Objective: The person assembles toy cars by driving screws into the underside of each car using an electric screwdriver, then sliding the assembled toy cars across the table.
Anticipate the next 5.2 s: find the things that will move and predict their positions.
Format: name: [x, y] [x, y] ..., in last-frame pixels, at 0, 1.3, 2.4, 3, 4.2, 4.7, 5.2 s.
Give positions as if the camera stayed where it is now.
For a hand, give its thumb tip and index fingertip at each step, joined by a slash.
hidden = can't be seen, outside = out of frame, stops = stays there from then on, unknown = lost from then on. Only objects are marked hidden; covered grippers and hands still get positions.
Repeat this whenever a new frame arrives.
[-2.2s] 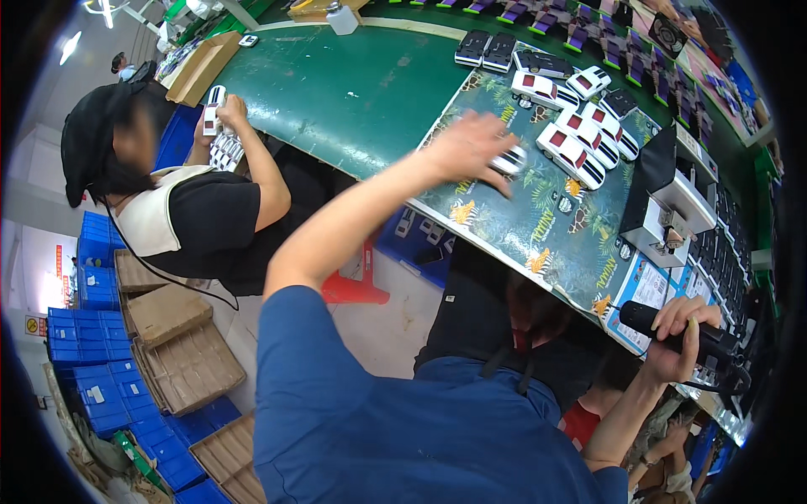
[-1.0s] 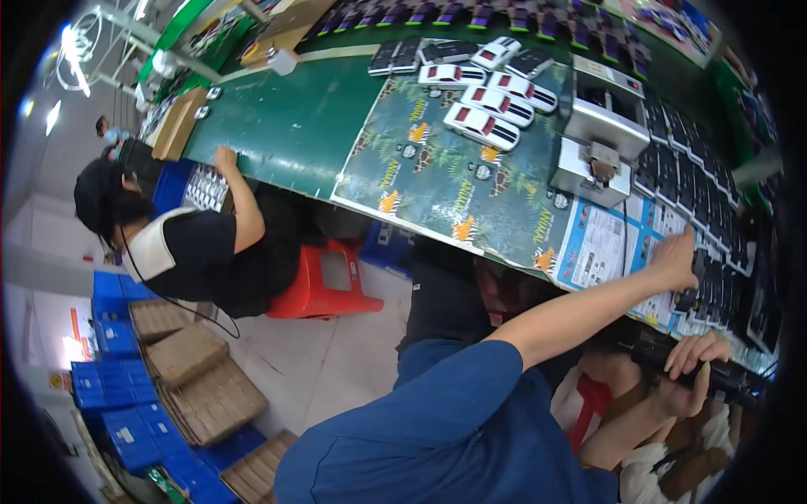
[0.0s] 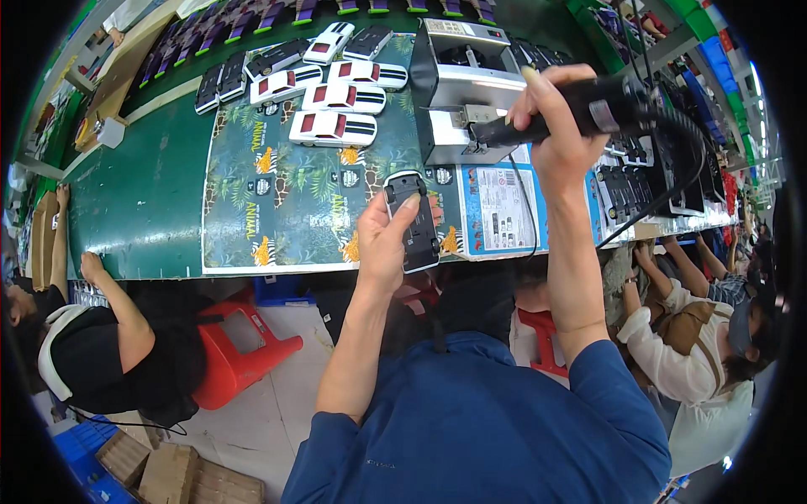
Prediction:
black electric screwdriver: [567, 113] [495, 138] [575, 105] [552, 220] [518, 251] [555, 231] [551, 214]
white toy car with black underside: [412, 220] [497, 225] [472, 209] [404, 224] [395, 220] [367, 221] [172, 204]
left hand: [412, 199]/[416, 191] [421, 218]/[416, 201] [402, 216]/[393, 190] [401, 213]/[381, 183] [390, 210]/[381, 178] [330, 180]/[362, 161] [251, 216]/[220, 156]
right hand: [528, 76]/[539, 82] [414, 164]/[443, 158] [522, 77]/[531, 84] [527, 215]/[527, 200] [462, 274]/[487, 253] [551, 235]/[557, 212] [556, 199]/[555, 193]

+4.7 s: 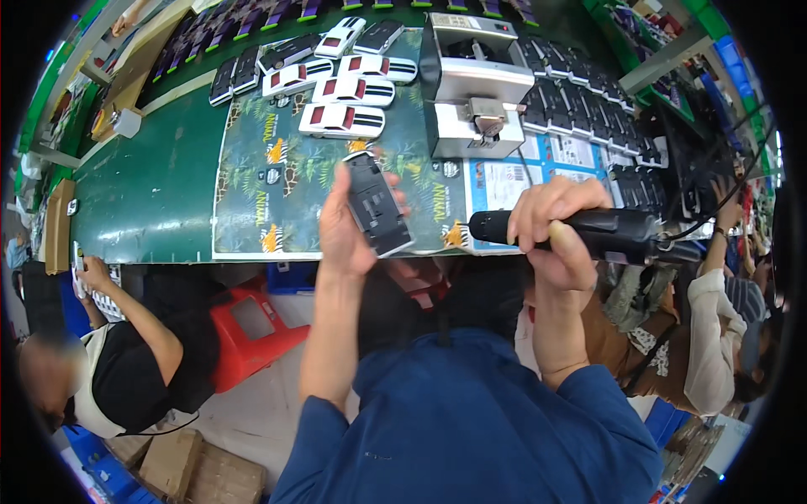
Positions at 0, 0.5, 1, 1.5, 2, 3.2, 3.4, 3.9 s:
black electric screwdriver: [570, 232] [571, 216] [595, 236] [675, 306] [672, 292] [610, 144] [606, 168] [564, 188]
white toy car with black underside: [376, 204] [194, 180] [119, 174] [119, 174] hidden hidden hidden hidden
white toy car with black underside: hidden hidden hidden [626, 204] [539, 199] [454, 222] stops
left hand: [352, 166]/[386, 150] [273, 197]/[246, 137] [411, 223]/[411, 209] [631, 200]/[610, 169] [552, 174]/[551, 171] [462, 201]/[462, 189] stops
right hand: [566, 236]/[574, 213] [576, 201]/[575, 195] [580, 235]/[584, 223] [648, 309]/[655, 288] [670, 299]/[670, 278] [579, 106]/[578, 107] [594, 137]/[590, 131] [502, 170]/[527, 167]

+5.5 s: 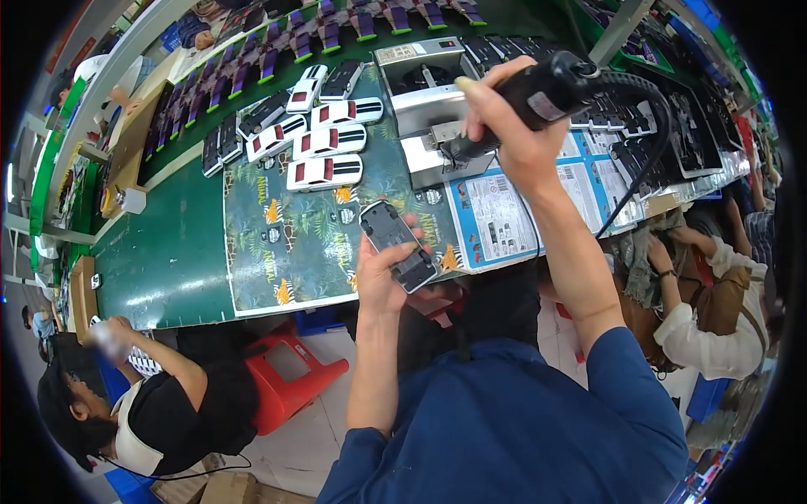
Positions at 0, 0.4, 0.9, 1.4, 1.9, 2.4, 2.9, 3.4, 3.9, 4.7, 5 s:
black electric screwdriver: [520, 106] [534, 178] [510, 243] [501, 241] [495, 260] [509, 264] [548, 235] [562, 222] [612, 244] [681, 273] [669, 223]
white toy car with black underside: [397, 246] [377, 268] [374, 282] [372, 280] [372, 275] [383, 289] [330, 316] [183, 287] [148, 324] hidden hidden
white toy car with black underside: [635, 168] [635, 168] [635, 168] [635, 168] [635, 168] [635, 168] [635, 168] [635, 168] [635, 168] [622, 183] [470, 235]
left hand: [409, 248]/[384, 203] [408, 237]/[387, 205] [407, 236]/[387, 206] [403, 230]/[387, 208] [392, 224]/[392, 211] [382, 221]/[387, 204] [354, 219]/[377, 201] [264, 273]/[221, 225] [500, 239]/[496, 214] [625, 181]/[605, 160] [455, 202]/[462, 200]
right hand: [464, 91]/[477, 98] [499, 162]/[502, 162] [456, 251]/[469, 237] [439, 254]/[456, 242] [422, 285]/[445, 270] [445, 288]/[462, 261] [555, 223]/[549, 207] [575, 199]/[572, 199] [590, 246]/[591, 232] [662, 278]/[665, 260] [682, 218]/[674, 203]

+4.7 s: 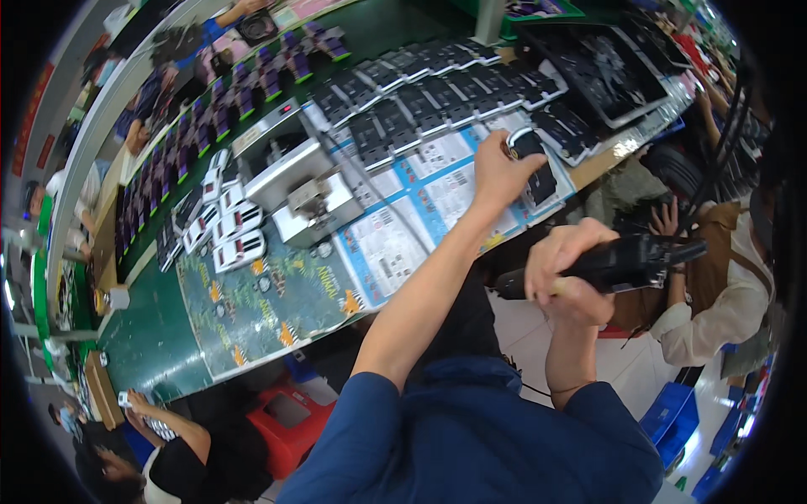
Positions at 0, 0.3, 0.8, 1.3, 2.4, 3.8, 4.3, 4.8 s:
black electric screwdriver: [590, 270] [511, 230] [294, 182] [302, 259] [312, 276] [313, 298] [327, 303] [332, 303]
white toy car with black underside: [533, 165] [319, 293] [283, 320] [286, 322] [286, 323] [275, 311] stops
left hand: [539, 160]/[512, 144] [335, 249]/[348, 243] [321, 276]/[329, 269] [334, 277]/[337, 266] [347, 286]/[337, 267] [328, 290]/[309, 260] [326, 282]/[318, 258] [324, 280]/[314, 257]
right hand: [557, 284]/[563, 259] [529, 218]/[513, 200] [251, 194]/[264, 187] [273, 248]/[285, 236] [273, 287]/[290, 274] [280, 305]/[296, 297] [290, 327]/[305, 311] [297, 319]/[314, 305]

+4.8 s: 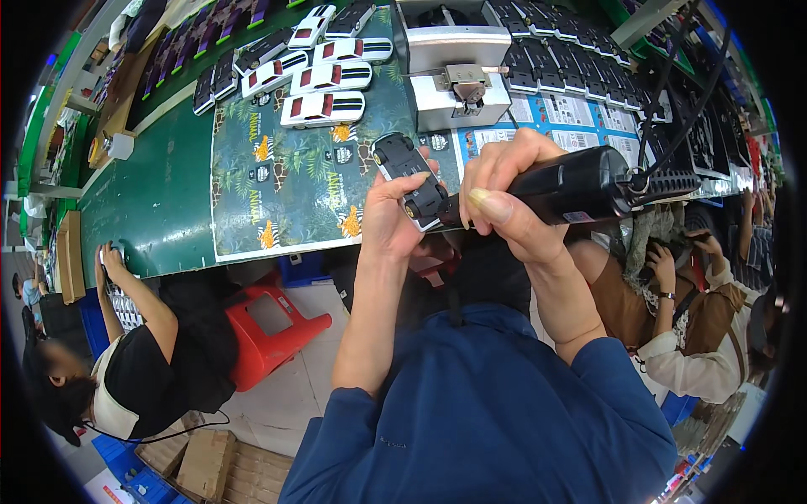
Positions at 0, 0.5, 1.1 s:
black electric screwdriver: [540, 193] [555, 208] [616, 193]
white toy car with black underside: [411, 180] [416, 180] [190, 198]
left hand: [422, 177]/[411, 149] [388, 146]/[417, 142] [244, 209]/[198, 168]
right hand: [473, 199]/[500, 189] [509, 234]/[516, 195] [633, 195]/[627, 173]

